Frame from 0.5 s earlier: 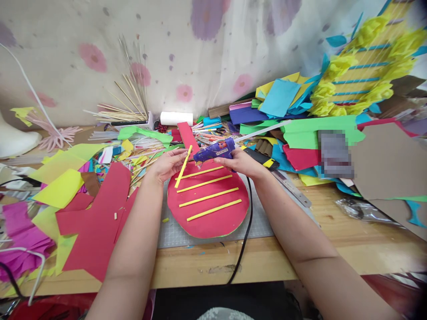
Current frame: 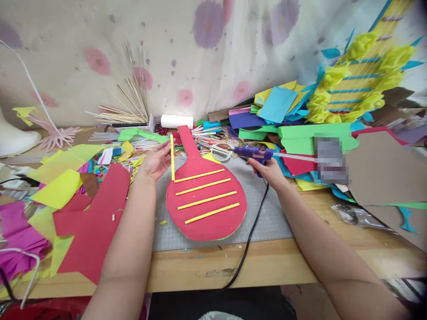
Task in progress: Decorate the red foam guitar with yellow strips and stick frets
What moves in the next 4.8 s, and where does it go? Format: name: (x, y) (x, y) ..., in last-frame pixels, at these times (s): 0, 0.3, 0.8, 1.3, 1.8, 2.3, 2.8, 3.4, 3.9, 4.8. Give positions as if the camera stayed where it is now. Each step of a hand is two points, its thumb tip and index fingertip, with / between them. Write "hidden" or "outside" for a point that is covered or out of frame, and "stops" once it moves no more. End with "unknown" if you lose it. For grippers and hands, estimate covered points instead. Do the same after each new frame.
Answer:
thin yellow foam strip: (173, 158) (184, 149) (187, 161) (206, 160) (199, 159) (196, 163) stops
left hand: (173, 145)/(173, 141) (192, 139)/(194, 133) (200, 157)/(205, 154) (204, 160)/(209, 159) (197, 143)/(198, 144) (180, 163)/(179, 164) (181, 166)/(179, 165) (180, 165)/(179, 166) (183, 167)/(179, 168) (182, 168)/(179, 168)
right hand: (247, 159)/(249, 164) (249, 167)/(253, 171) (255, 177)/(266, 176) (214, 153)/(215, 154) (215, 157)/(217, 157) (214, 159)/(216, 159) (214, 160)/(215, 161) stops

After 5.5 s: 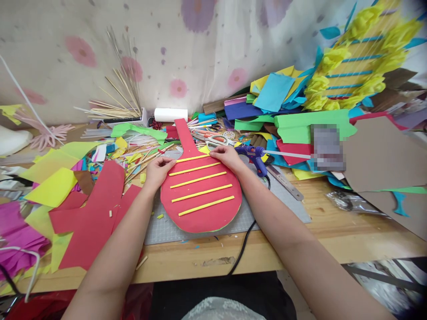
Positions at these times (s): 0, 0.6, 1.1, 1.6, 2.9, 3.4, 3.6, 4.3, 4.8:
purple hot glue gun: (253, 154) (253, 154) (253, 154) (253, 154) (253, 154) (253, 154) (252, 154) (254, 148) (237, 147)
thin yellow foam strip: (193, 158) (191, 158) (191, 158) (192, 158) (195, 157) (195, 160) (194, 162) (194, 166) (194, 167)
left hand: (177, 161)/(174, 162) (175, 150)/(176, 145) (181, 144)/(181, 142) (187, 157)/(185, 156) (190, 158)/(190, 158) (207, 156)/(202, 149) (210, 157)/(207, 149) (205, 156)/(204, 149) (202, 155)/(203, 149)
right hand: (210, 154)/(211, 156) (217, 153)/(215, 153) (222, 160)/(219, 160) (219, 159)/(213, 154) (217, 158)/(209, 155) (242, 171)/(240, 175) (253, 167)/(262, 172) (246, 154)/(248, 157) (231, 152)/(235, 157)

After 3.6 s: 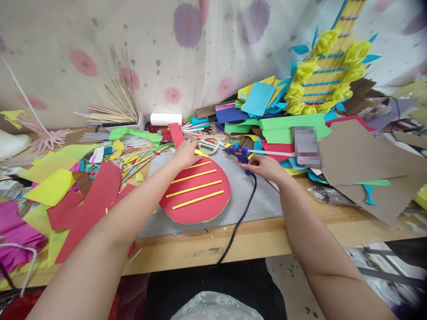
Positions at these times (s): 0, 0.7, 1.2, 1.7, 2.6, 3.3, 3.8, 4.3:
purple hot glue gun: (240, 154) (241, 148) (225, 147) (229, 144) (216, 143) stops
right hand: (241, 166)/(250, 170) (234, 153)/(237, 157) (220, 152)/(224, 157) (223, 148)/(227, 153) (210, 151)/(218, 153) (208, 152)/(217, 154) (207, 153)/(217, 156) (210, 151)/(220, 153)

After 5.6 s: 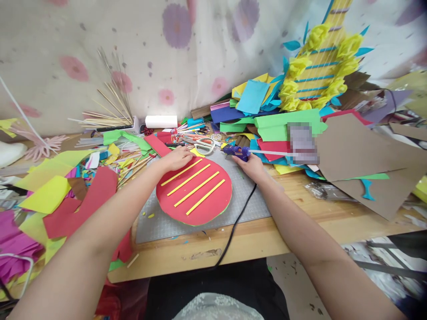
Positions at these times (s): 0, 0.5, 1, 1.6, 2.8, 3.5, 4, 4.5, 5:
thin yellow foam strip: hidden (174, 166) (178, 164) (182, 162) (177, 166) (179, 165) hidden hidden hidden
left hand: (191, 156)/(195, 159) (177, 149)/(170, 152) (179, 164)/(187, 151) (178, 164)/(185, 149) (174, 154)/(171, 159) (172, 154)/(172, 158) (188, 167)/(193, 159) (184, 165)/(193, 151) (176, 159)/(184, 147)
right hand: (233, 157)/(238, 156) (243, 166)/(249, 162) (201, 160)/(193, 154) (201, 163)/(192, 157) (185, 163)/(194, 155) (196, 155)/(196, 152) (203, 147)/(201, 153) (202, 150)/(202, 155) (204, 153)/(203, 153)

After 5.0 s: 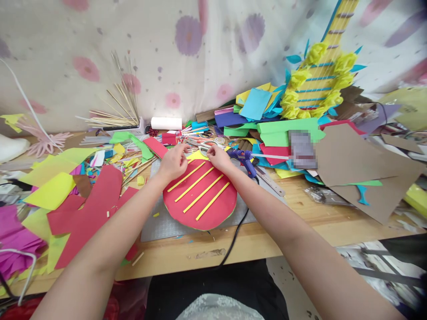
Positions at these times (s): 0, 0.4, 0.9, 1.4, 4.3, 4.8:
red foam guitar: (198, 189) (198, 189) (198, 190) (195, 183) (84, 144) (97, 151)
thin yellow foam strip: hidden (179, 168) (179, 168) (176, 165) (93, 153) (108, 157)
left hand: (182, 159)/(190, 149) (163, 147)/(162, 148) (164, 160)/(178, 152) (160, 161)/(172, 155) (123, 157)/(111, 160) (137, 160)/(115, 168)
right hand: (209, 155)/(207, 155) (212, 157)/(213, 159) (210, 158)/(202, 157) (214, 151)/(209, 150) (209, 173)/(214, 182) (209, 174)/(213, 182)

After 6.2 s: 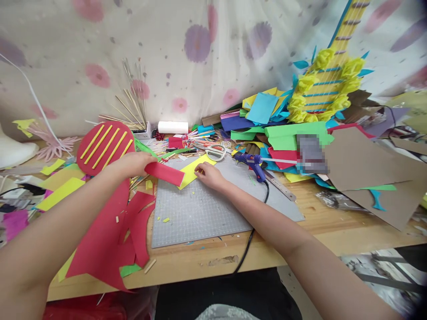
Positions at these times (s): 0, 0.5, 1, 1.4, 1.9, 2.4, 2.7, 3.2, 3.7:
red foam guitar: (111, 153) (57, 135) (118, 198) (148, 222) stops
thin yellow foam strip: (125, 151) (99, 122) (136, 172) (163, 188) (166, 190) (161, 188) stops
thin wooden stick: hidden hidden hidden (214, 169) (214, 161) (201, 159) (212, 152) (220, 150) (221, 148)
left hand: (144, 171)/(154, 166) (155, 139)/(154, 123) (167, 147)/(159, 144) (185, 161)/(174, 159) (181, 159)/(174, 161) (164, 155)/(160, 158) (197, 163)/(196, 166) unknown
right hand: (196, 172)/(195, 172) (174, 154)/(171, 156) (191, 155)/(186, 154) (226, 176)/(228, 176) (225, 170)/(226, 170) (212, 168)/(212, 169) (220, 165)/(218, 167) (224, 164)/(223, 165) (225, 163)/(224, 164)

